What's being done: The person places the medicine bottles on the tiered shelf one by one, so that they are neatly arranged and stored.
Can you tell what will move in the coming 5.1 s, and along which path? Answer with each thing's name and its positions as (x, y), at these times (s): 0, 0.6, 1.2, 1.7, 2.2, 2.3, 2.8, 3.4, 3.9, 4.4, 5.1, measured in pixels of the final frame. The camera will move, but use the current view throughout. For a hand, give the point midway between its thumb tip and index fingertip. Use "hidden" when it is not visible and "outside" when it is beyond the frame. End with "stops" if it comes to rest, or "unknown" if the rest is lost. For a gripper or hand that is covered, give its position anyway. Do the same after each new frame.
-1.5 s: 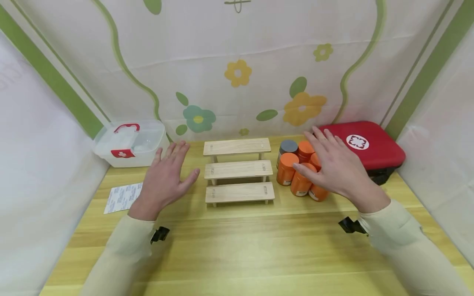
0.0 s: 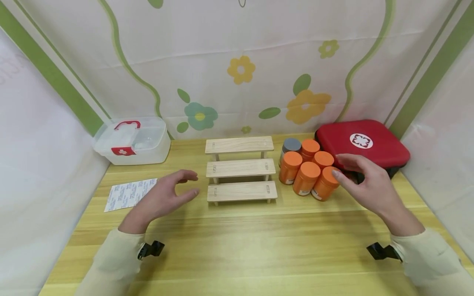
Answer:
orange medicine bottle: (327, 183) (327, 183) (327, 183) (328, 183) (332, 182) (334, 181) (342, 176) (347, 169) (337, 163) (321, 156) (297, 144)
left hand: (197, 184) (203, 192) (208, 193) stops
right hand: (337, 166) (336, 176) (334, 181) (334, 181) (340, 179) (341, 179) (350, 174) (357, 167) (348, 160) (331, 151) (306, 139)

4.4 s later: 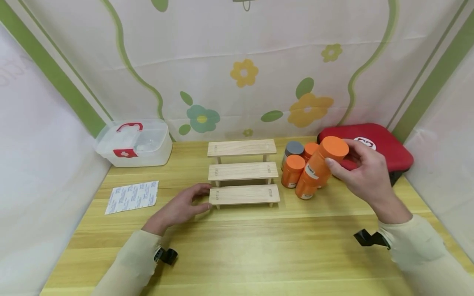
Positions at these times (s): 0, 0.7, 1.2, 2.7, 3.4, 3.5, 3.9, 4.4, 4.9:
orange medicine bottle: (326, 159) (304, 147) (289, 142) (246, 132) (228, 131) (226, 132) (219, 132) stops
right hand: (335, 154) (310, 142) (296, 136) (248, 125) (229, 124) (226, 124) (218, 125) (214, 127) (218, 125)

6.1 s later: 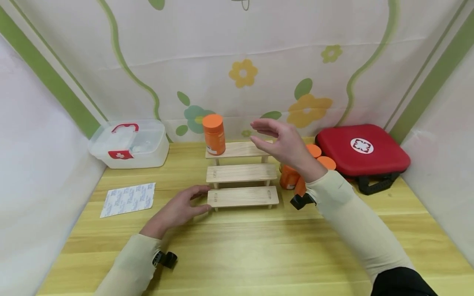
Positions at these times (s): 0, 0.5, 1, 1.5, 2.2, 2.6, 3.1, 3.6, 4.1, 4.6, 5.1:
right hand: (252, 132) (266, 139) (286, 148) (298, 158) (321, 167) (332, 169) (340, 170) (335, 169) (328, 170) stops

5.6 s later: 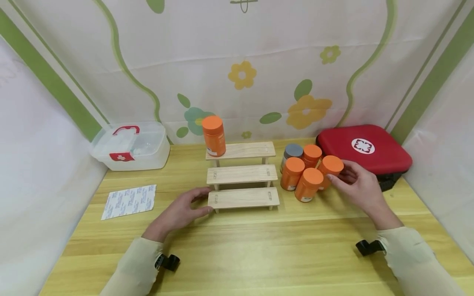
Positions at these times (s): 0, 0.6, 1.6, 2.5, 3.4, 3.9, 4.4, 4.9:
orange medicine bottle: (328, 171) (339, 165) (336, 152) (313, 146) (298, 142) (288, 139) (276, 136) (267, 133)
right hand: (335, 171) (347, 163) (346, 151) (323, 143) (305, 138) (295, 135) (282, 130) (270, 129)

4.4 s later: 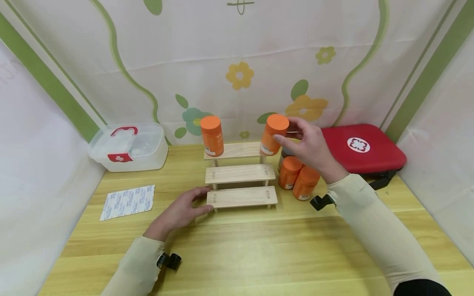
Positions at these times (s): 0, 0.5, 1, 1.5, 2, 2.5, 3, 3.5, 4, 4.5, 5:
orange medicine bottle: (273, 135) (264, 133) stops
right hand: (279, 129) (267, 128) (265, 127) (265, 130) (276, 131) (296, 138) (315, 146) (322, 159) (320, 172) (316, 178) (312, 180)

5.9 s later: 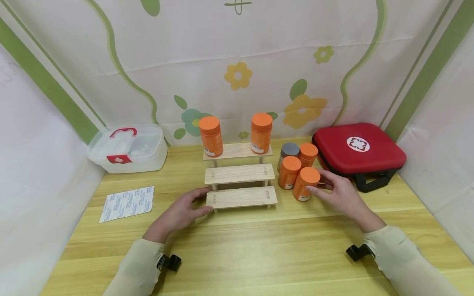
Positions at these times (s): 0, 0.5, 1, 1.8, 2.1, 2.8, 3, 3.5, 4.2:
orange medicine bottle: (306, 183) (308, 184) (311, 182) (304, 177) (295, 174) (275, 170) (269, 169) (254, 164) (236, 163)
right hand: (311, 180) (313, 182) (316, 180) (311, 175) (301, 174) (281, 170) (276, 168) (260, 163) (239, 161)

